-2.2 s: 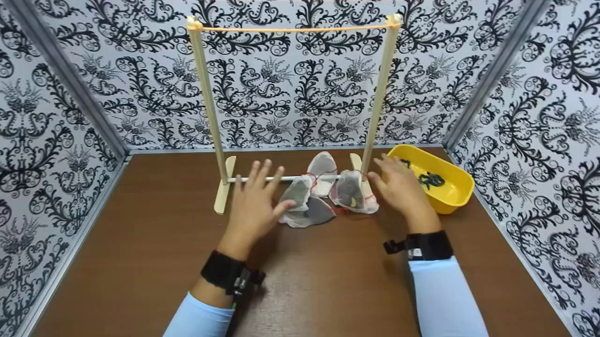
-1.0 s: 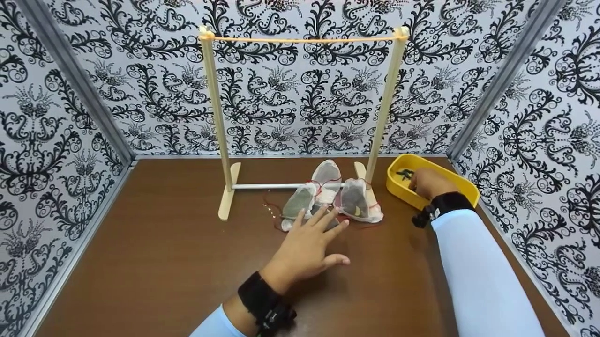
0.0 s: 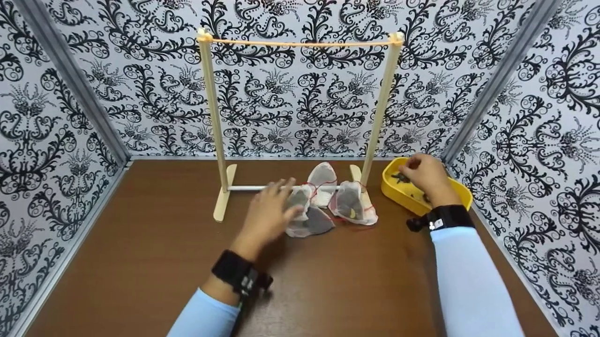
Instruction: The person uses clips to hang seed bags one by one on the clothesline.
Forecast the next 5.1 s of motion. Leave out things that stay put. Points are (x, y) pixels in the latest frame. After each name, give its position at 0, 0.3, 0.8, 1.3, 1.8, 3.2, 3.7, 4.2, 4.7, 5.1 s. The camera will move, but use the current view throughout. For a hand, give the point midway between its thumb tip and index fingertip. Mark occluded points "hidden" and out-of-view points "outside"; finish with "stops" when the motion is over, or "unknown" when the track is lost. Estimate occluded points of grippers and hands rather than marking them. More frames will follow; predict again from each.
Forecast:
mesh bag of green seeds: (300, 201) (300, 201) (298, 204) (300, 207) (298, 208) (241, 95) (242, 90) (246, 94) (246, 101) (254, 111)
dark green clip: hidden (386, 159) (348, 175) (344, 172) (336, 166) (279, 43) (253, 50) (250, 63) (249, 73) (254, 80)
left hand: (303, 196) (289, 193) (294, 199) (298, 196) (296, 194) (228, 70) (228, 64) (233, 64) (235, 75) (240, 96)
right hand: (404, 171) (386, 161) (354, 176) (351, 174) (344, 165) (284, 44) (255, 40) (251, 54) (249, 64) (274, 75)

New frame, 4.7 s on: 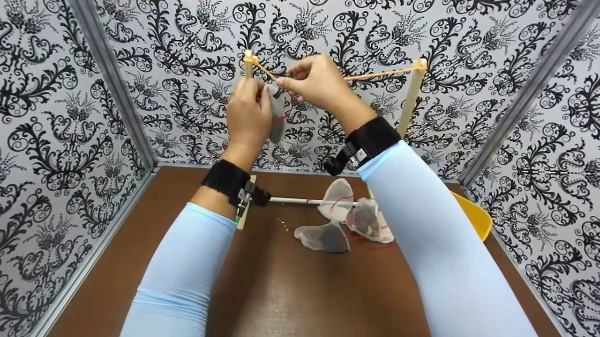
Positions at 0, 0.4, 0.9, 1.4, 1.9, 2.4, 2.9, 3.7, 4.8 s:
mesh bag of green seeds: (277, 116) (284, 126) (292, 127) stops
dark green clip: hidden hidden hidden hidden hidden hidden (442, 218) (346, 185) (318, 197)
left hand: (269, 92) (270, 111) (286, 166) (325, 202) (355, 228) (364, 239) (358, 232) (295, 189) (313, 198)
right hand: (282, 83) (305, 93) (373, 143) (415, 189) (445, 221) (454, 228) (444, 219) (352, 183) (326, 193)

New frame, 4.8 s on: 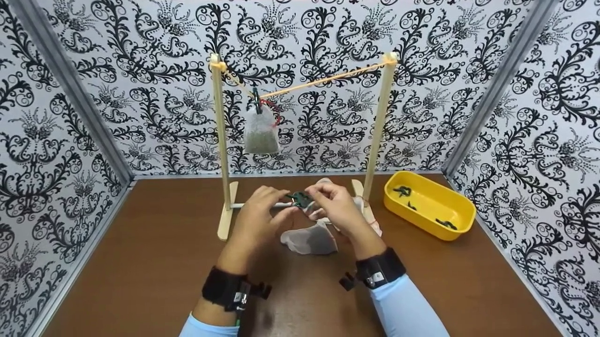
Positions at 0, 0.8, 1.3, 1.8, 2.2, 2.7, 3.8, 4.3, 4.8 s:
mesh bag of black seeds: (311, 241) (295, 241) (299, 228) (304, 195) (308, 142) (298, 118) (293, 127) (295, 133) (294, 132)
dark green clip: (300, 199) (283, 196) (282, 197) (276, 182) (271, 101) (280, 86) hidden hidden (285, 97)
left hand: (294, 202) (276, 197) (274, 197) (268, 182) (263, 100) (273, 80) (285, 98) (288, 106) (292, 166)
right hand: (308, 195) (304, 255) (308, 232) (316, 185) (316, 131) (305, 104) (299, 112) (298, 121) (318, 133)

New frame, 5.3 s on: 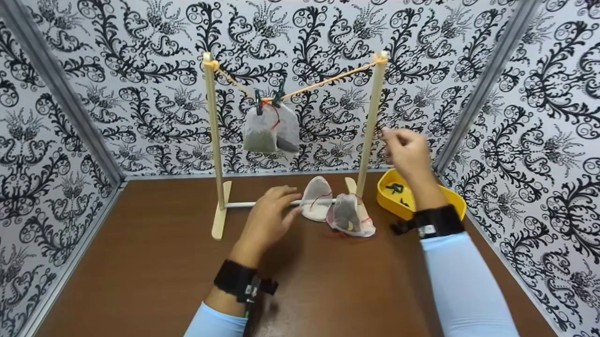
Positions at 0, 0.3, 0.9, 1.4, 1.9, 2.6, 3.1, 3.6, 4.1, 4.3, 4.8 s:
dark green clip: hidden hidden hidden hidden (403, 175) (317, 196) (298, 209) (294, 207) (293, 211) stops
left hand: (303, 205) (326, 219) (354, 248) (355, 251) (343, 239) (292, 204) (296, 213) (292, 207) stops
right hand: (381, 138) (402, 179) (407, 205) (414, 212) (396, 180) (319, 197) (301, 206) (333, 201) (365, 207) (362, 210) (351, 213)

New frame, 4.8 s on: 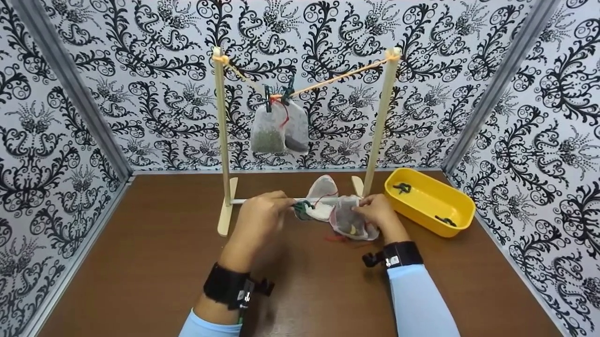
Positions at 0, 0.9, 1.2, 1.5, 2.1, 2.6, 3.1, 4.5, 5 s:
mesh bag of brown seeds: (350, 216) (357, 194) (352, 185) (347, 163) (329, 123) (323, 118) (322, 124) (315, 131) (315, 131)
dark green clip: (301, 210) (302, 201) (301, 194) (304, 154) (306, 81) (308, 92) (312, 95) (314, 101) (314, 101)
left hand: (295, 207) (291, 203) (290, 195) (295, 152) (288, 82) (296, 87) (305, 99) (226, 227) (228, 230)
right hand: (358, 212) (366, 180) (360, 167) (353, 146) (335, 103) (329, 96) (327, 103) (421, 186) (444, 218)

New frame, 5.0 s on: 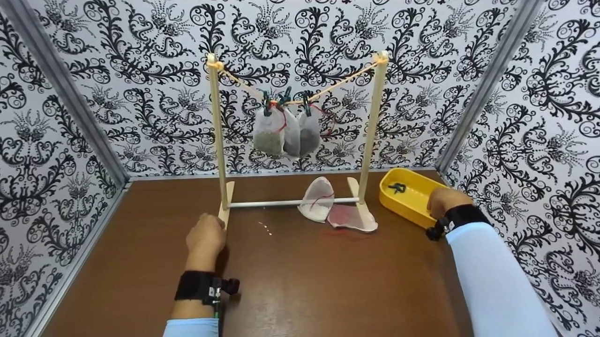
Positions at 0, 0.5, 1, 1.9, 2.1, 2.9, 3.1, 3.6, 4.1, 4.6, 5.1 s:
dark green clip: hidden hidden (405, 177) (309, 196) (305, 202) (303, 211) (303, 210) (298, 210) (295, 210) stops
left hand: (225, 234) (224, 232) (223, 233) (286, 201) (294, 205) (299, 214) (300, 215) (293, 218) (289, 218) stops
right hand: (438, 216) (437, 215) (398, 186) (312, 194) (308, 200) (307, 208) (307, 209) (324, 204) (367, 217) (371, 224) (369, 200)

